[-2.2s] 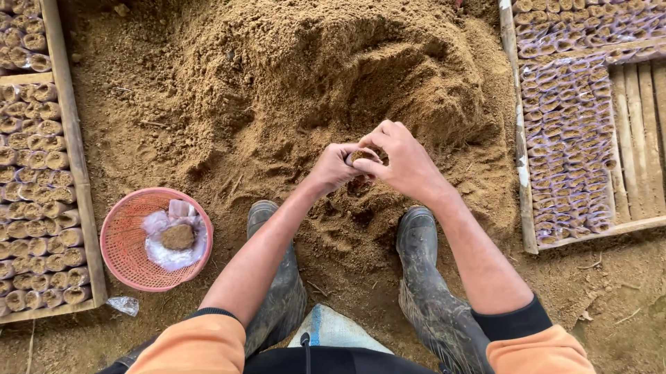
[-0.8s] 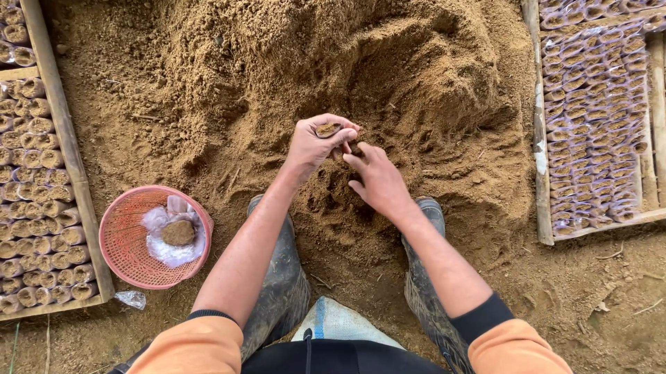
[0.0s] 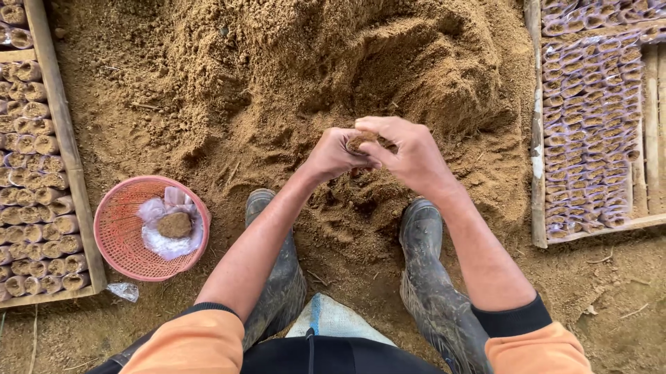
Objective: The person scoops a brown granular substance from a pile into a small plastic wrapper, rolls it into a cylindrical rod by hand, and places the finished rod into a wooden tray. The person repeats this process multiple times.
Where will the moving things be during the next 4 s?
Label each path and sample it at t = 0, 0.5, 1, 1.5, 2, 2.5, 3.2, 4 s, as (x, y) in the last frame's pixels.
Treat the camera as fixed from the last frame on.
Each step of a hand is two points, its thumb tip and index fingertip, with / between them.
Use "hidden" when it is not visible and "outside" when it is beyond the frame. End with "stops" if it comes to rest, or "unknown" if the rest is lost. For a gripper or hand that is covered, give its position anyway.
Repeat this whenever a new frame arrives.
small soil-filled plastic wrapper: (361, 143) (358, 151) (359, 154) (358, 157) (357, 156) (355, 155) (359, 160) (360, 166)
left hand: (376, 159)/(374, 145) (377, 166)/(376, 150) (371, 171)/(374, 158) (374, 173)/(378, 161) (374, 180)/(378, 166) (378, 174)/(379, 159) (378, 177)/(378, 163) (372, 190)/(381, 148)
right hand: (364, 142)/(356, 125) (409, 151)/(357, 141) (399, 159)/(349, 157) (404, 157)/(352, 154) (398, 156)/(347, 157) (386, 154)/(345, 153) (397, 149)/(357, 144) (379, 172)/(366, 165)

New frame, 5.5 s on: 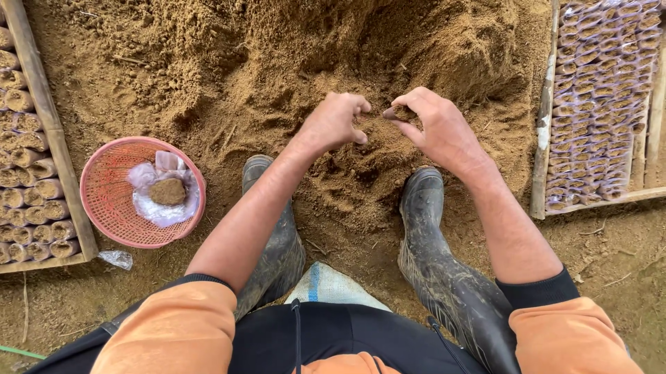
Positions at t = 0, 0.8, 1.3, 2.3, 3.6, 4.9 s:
small soil-filled plastic wrapper: (398, 112) (367, 128) (357, 129) (370, 130) (373, 123) (360, 121)
left hand: (363, 140)/(368, 114) (389, 150)/(395, 134) (380, 149)/(388, 131) (390, 141)/(396, 130) (395, 141)/(396, 121) (387, 131)/(386, 120)
right hand: (397, 120)/(395, 105) (393, 134)/(371, 101) (385, 137)/(349, 133) (388, 129)/(362, 123) (382, 121)/(376, 103) (380, 123)/(370, 113)

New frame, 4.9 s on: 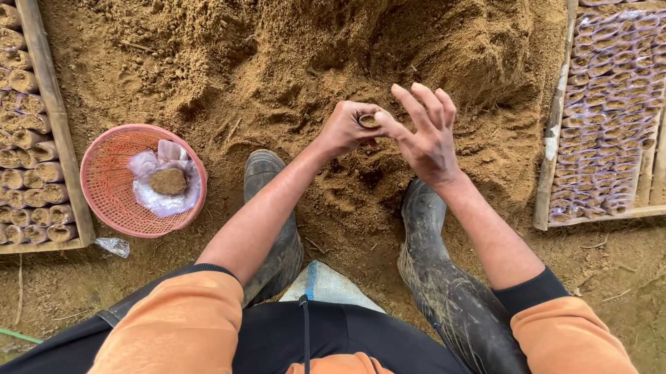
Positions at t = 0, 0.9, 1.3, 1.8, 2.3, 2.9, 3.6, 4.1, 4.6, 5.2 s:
small soil-filled plastic wrapper: (367, 121) (368, 125) (371, 128) (378, 122) (379, 117) (375, 105) (379, 132) (384, 137) (385, 133) (379, 122)
left hand: (394, 132)/(393, 121) (390, 139)/(394, 122) (394, 145)/(401, 128) (403, 142)/(406, 128) (408, 139)/(412, 123) (396, 117)/(400, 110) (397, 152)/(404, 142) (401, 160)/(409, 152) (408, 150)/(411, 144) (401, 132)/(405, 133)
right hand: (388, 124)/(378, 113) (393, 129)/(369, 122) (393, 133)/(365, 126) (386, 136)/(375, 116) (419, 106)/(380, 110) (439, 111)/(422, 98) (435, 126)/(373, 135) (442, 133)/(376, 139) (427, 127)/(385, 127) (405, 119)/(377, 116)

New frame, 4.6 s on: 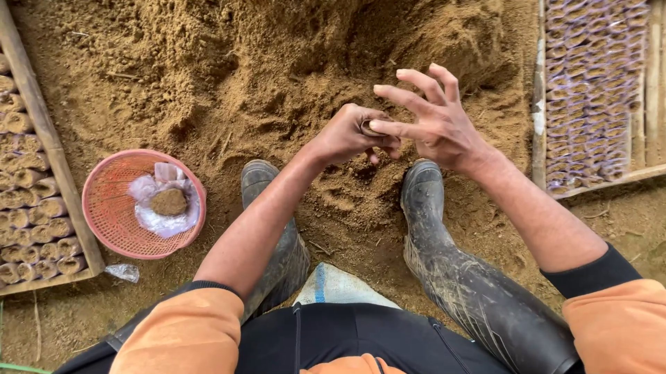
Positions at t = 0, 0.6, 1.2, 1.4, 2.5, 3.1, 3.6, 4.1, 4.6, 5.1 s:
small soil-filled plastic wrapper: (373, 128) (365, 118) (361, 115) (363, 115) (343, 96) (331, 88) (356, 106) (357, 113) (355, 113) (342, 102)
left hand: (397, 141)/(399, 136) (388, 125)/(392, 125) (384, 126)/(390, 117) (385, 127)/(391, 117) (362, 102)/(368, 96) (356, 95)/(357, 90) (376, 119)/(380, 109) (375, 133)/(382, 122) (373, 130)/(382, 119) (361, 108)/(367, 101)
right hand: (413, 117)/(371, 122) (391, 112)/(362, 112) (399, 101)/(355, 113) (401, 104)/(361, 115) (392, 104)/(375, 91) (393, 96)/(386, 84) (393, 99)/(374, 69) (387, 125)/(346, 113) (382, 120)/(346, 113) (383, 115)/(370, 98)

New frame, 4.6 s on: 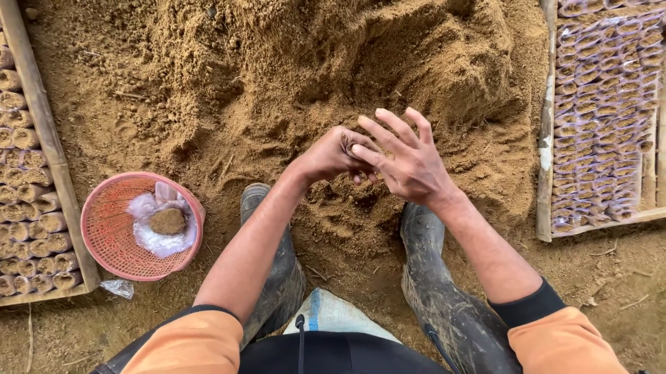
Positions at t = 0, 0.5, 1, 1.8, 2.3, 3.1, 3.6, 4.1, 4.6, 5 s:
small soil-filled plastic wrapper: (356, 149) (343, 137) (331, 128) (359, 150) (359, 152) (364, 156) (360, 152) stops
left hand: (373, 166)/(383, 155) (362, 144)/(368, 138) (355, 138)/(357, 130) (374, 166)/(384, 155) (372, 168)/(386, 158) (378, 171)/(388, 162) (375, 171)/(387, 156) stops
right hand: (382, 157)/(346, 150) (385, 150)/(372, 131) (398, 134)/(397, 120) (378, 167)/(350, 148) (379, 173)/(353, 150) (375, 187)/(357, 154) (373, 191)/(357, 154) (367, 189)/(352, 154) (367, 183)/(353, 149) (373, 182)/(358, 149)

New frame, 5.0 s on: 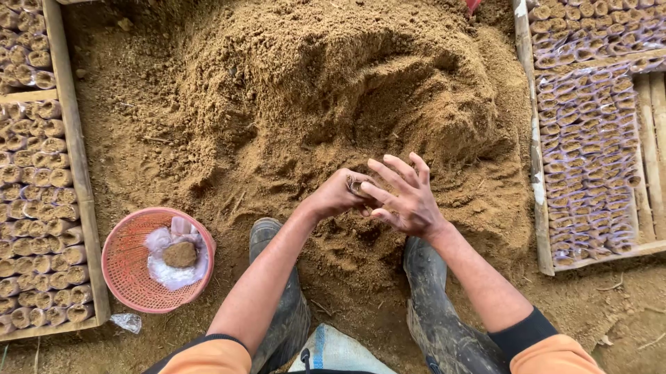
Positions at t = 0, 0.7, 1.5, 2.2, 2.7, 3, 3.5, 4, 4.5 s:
right hand: (372, 216)/(358, 186) (375, 219)/(360, 188) (376, 216)/(362, 186) (374, 216)/(360, 185) (368, 218)/(357, 188) (372, 216)/(361, 187) (363, 216)/(357, 192) (362, 209)/(368, 196) (360, 207)/(370, 192)

